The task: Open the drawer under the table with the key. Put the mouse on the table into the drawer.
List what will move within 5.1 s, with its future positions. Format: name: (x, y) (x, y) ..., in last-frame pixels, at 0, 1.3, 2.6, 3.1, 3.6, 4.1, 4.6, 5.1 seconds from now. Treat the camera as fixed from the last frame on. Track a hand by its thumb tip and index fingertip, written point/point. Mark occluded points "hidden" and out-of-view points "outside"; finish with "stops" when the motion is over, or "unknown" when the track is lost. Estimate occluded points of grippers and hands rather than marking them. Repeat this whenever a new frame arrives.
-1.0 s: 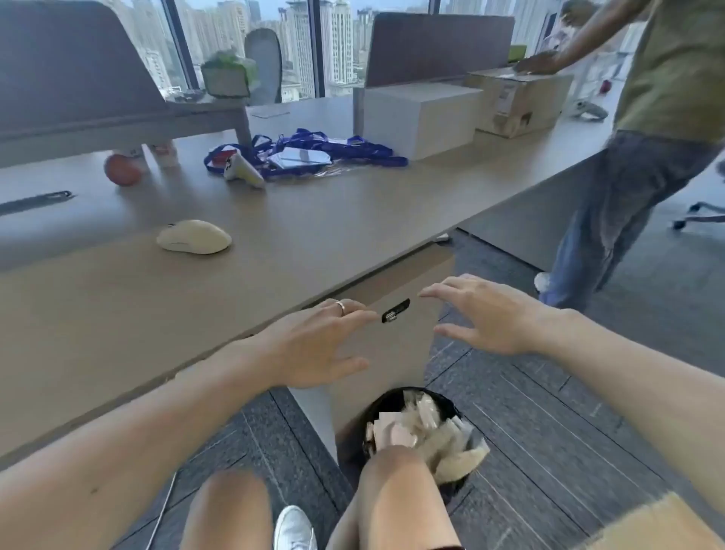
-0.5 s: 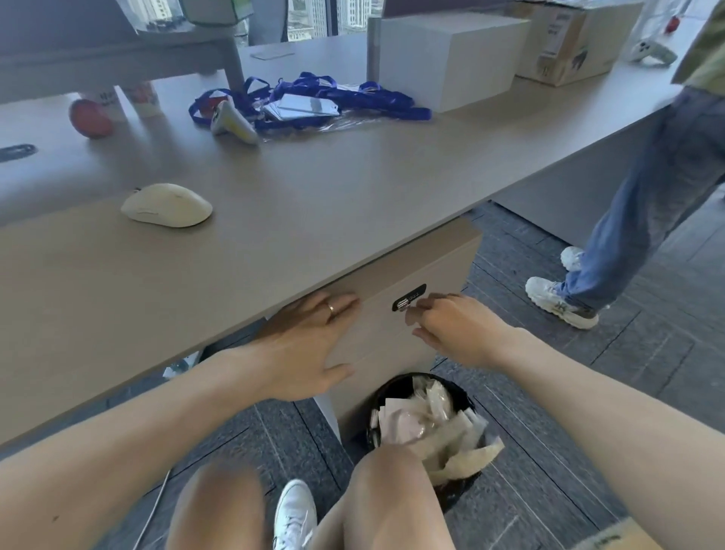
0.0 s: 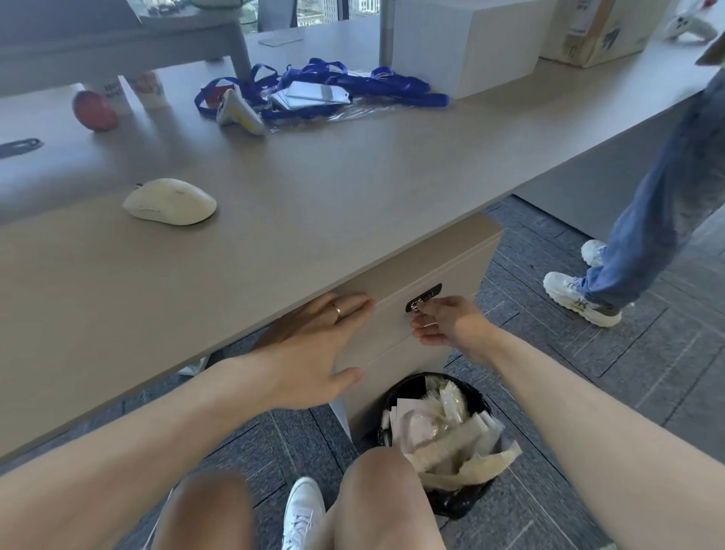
white computer mouse: (170, 202) (170, 202) (170, 202) (170, 200) (169, 205) (343, 211) (528, 296) (460, 326)
light wooden drawer: (413, 308) (462, 357) (454, 365) stops
small metal key: (417, 306) (544, 440) (532, 428) stops
left hand: (367, 365)/(377, 293) (407, 406)/(376, 300) (211, 268)/(202, 207) (48, 294)/(29, 249) (54, 280)/(29, 244) (238, 288)/(218, 229) (419, 371)/(418, 301) (405, 375)/(383, 278)
right hand: (418, 304)/(412, 316) (539, 427)/(525, 440) (422, 259)/(449, 246) (132, 220)/(129, 163) (158, 224)/(135, 189) (348, 236)/(321, 191) (530, 322)/(517, 270) (476, 345)/(451, 301)

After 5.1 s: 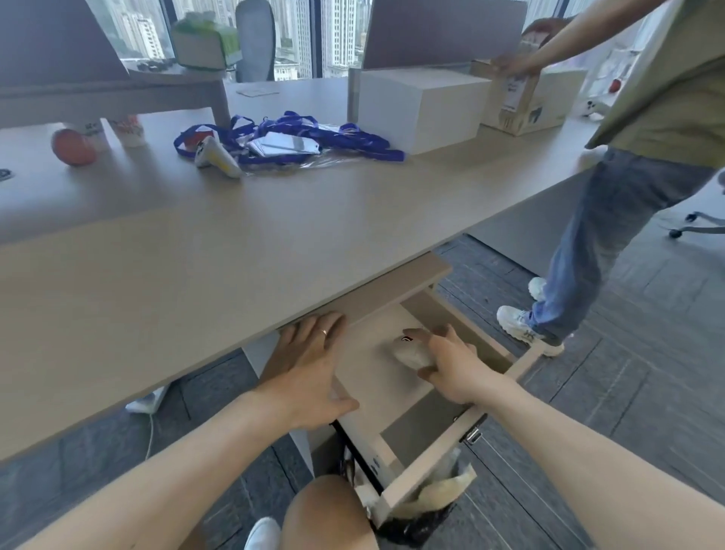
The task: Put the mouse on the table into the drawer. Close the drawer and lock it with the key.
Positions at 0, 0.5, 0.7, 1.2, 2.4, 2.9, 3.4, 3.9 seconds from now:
white computer mouse: (413, 353) (390, 354) (390, 351) (389, 346) (378, 341) hidden hidden hidden
light wooden drawer: (425, 397) (425, 397) (425, 397) (425, 397) (407, 371) (385, 346) (372, 338) (367, 339)
left hand: (362, 397)/(344, 309) (362, 396)/(346, 307) (364, 394)/(347, 306) (361, 395)/(346, 307) (372, 397)/(339, 333) (330, 374)/(336, 330) (296, 371)/(334, 331) (290, 370)/(333, 333)
right hand: (427, 369)/(405, 330) (401, 373)/(381, 336) (396, 373)/(383, 331) (386, 364)/(385, 325) (430, 358)/(430, 361) (402, 328)/(394, 323) (380, 327)/(387, 310) (379, 320)/(380, 313)

